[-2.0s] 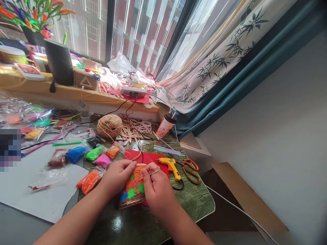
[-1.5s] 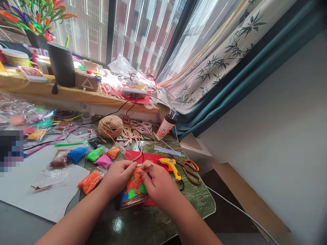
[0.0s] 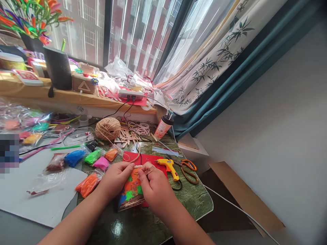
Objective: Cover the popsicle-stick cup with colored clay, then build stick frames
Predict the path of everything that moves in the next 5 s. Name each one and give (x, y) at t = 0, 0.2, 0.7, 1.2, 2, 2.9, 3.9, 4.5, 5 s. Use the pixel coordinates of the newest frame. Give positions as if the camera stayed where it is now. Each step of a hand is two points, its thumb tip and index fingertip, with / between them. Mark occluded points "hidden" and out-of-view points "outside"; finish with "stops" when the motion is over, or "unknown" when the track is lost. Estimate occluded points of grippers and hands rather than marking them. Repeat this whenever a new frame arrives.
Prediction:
wooden popsicle stick: (149, 172) (157, 173) (153, 177) (150, 173) (151, 174) (153, 177) (151, 179) (152, 178) (150, 180)
right hand: (140, 170)/(139, 180) (145, 169)/(143, 179) (143, 174)/(141, 183) (141, 172)/(138, 180) (143, 173)/(140, 183) (142, 176)/(141, 184) (140, 179)/(141, 188) (142, 179)/(143, 187) (139, 181)/(140, 189)

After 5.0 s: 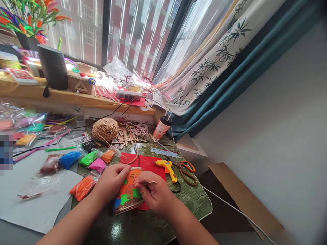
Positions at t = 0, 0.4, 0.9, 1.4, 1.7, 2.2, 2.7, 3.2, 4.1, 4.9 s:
wooden popsicle stick: (147, 183) (145, 180) (147, 170) (148, 170) (143, 170) (126, 174) (138, 168) (137, 177) (136, 177) (139, 175)
left hand: (133, 166)/(129, 179) (133, 166)/(129, 179) (134, 166)/(129, 178) (134, 166)/(128, 177) (133, 166)/(127, 178) (129, 172)/(130, 180) (133, 165)/(131, 177) (134, 172)/(132, 176) (136, 176)/(136, 174) (133, 168)/(125, 177)
right hand: (135, 184)/(136, 193) (134, 182)/(136, 191) (137, 174)/(138, 174) (138, 175)/(138, 177) (135, 176)/(135, 178) (125, 179)/(129, 185) (143, 171)/(138, 175) (142, 180)/(146, 186) (142, 179)/(146, 185) (146, 177)/(149, 183)

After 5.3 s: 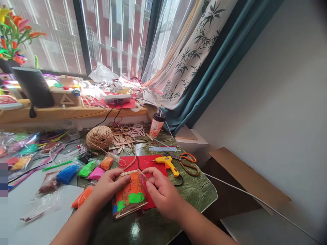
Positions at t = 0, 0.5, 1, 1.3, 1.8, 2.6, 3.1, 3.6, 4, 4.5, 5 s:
wooden popsicle stick: (144, 176) (138, 184) (133, 185) (132, 185) (146, 167) (138, 177) (136, 176) (136, 174) (136, 175) (136, 174) (136, 184)
left hand: (133, 175)/(128, 183) (131, 173)/(121, 185) (127, 171)/(127, 182) (130, 173)/(125, 185) (135, 179)/(130, 178) (132, 178)/(129, 178) (131, 177)/(129, 176) (131, 174)/(128, 176) (133, 179)/(130, 175) (127, 170)/(126, 176) (133, 177)/(128, 177)
right hand: (145, 182)/(140, 177) (141, 193)/(135, 185) (134, 184)/(144, 184) (132, 184)/(145, 184) (149, 167)/(153, 175) (145, 176)/(145, 184) (144, 177)/(143, 184) (144, 177)/(142, 185) (143, 176)/(142, 184) (140, 176)/(144, 186) (132, 186)/(144, 191)

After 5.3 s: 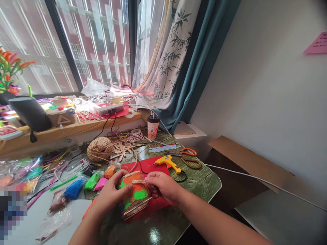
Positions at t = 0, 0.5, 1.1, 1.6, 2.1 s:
colorful clay-covered stick cup: (134, 195) (132, 195) (127, 200) (134, 183) (127, 193)
wooden popsicle stick: (140, 182) (137, 180) (154, 162) (149, 158) (140, 160)
left hand: (133, 184)/(130, 176) (133, 186)/(131, 176) (122, 172)/(123, 180) (117, 166)/(120, 164) (103, 171)/(119, 165)
right hand: (141, 178)/(150, 185) (138, 178)/(144, 187) (153, 166)/(154, 175) (151, 162)/(144, 166) (139, 164)/(137, 173)

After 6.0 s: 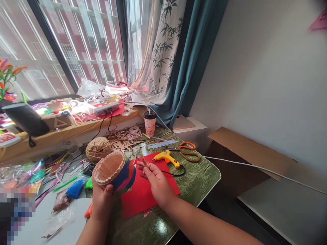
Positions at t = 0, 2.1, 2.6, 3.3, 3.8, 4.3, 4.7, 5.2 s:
colorful clay-covered stick cup: (115, 172) (133, 195) (136, 195) (126, 172) (127, 175) (128, 175) (97, 162) (36, 160)
wooden popsicle stick: (145, 162) hidden hidden (148, 159) (148, 160) (147, 164) (147, 163) (136, 172)
left hand: (112, 183)/(104, 163) (133, 234)/(115, 177) (139, 227)/(115, 178) (134, 181)/(109, 161) (101, 170)/(101, 172) (130, 185)/(131, 183) (78, 167)/(82, 169) (30, 162)/(24, 160)

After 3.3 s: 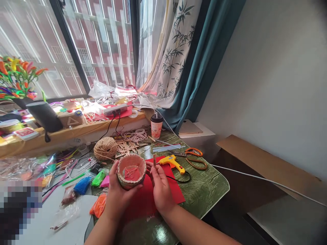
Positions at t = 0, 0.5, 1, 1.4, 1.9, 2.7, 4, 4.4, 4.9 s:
colorful clay-covered stick cup: (132, 173) (133, 176) (134, 177) (105, 161) (51, 154) (63, 157) (66, 156) (62, 150) (73, 153)
wooden popsicle stick: (154, 162) (154, 163) (152, 167) (152, 166) (141, 174) (138, 180) stops
left hand: (139, 183)/(116, 161) (109, 169)/(108, 171) (135, 187)/(136, 185) (89, 165)/(91, 167) (46, 156)/(41, 154) (59, 161)/(57, 156) (66, 157)/(57, 152) (61, 153)/(57, 148) (73, 155)/(72, 150)
right hand: (151, 167)/(148, 164) (150, 168)/(148, 166) (150, 171)/(149, 177) (151, 172)/(149, 178) (141, 182)/(141, 188) (137, 186)/(138, 193) stops

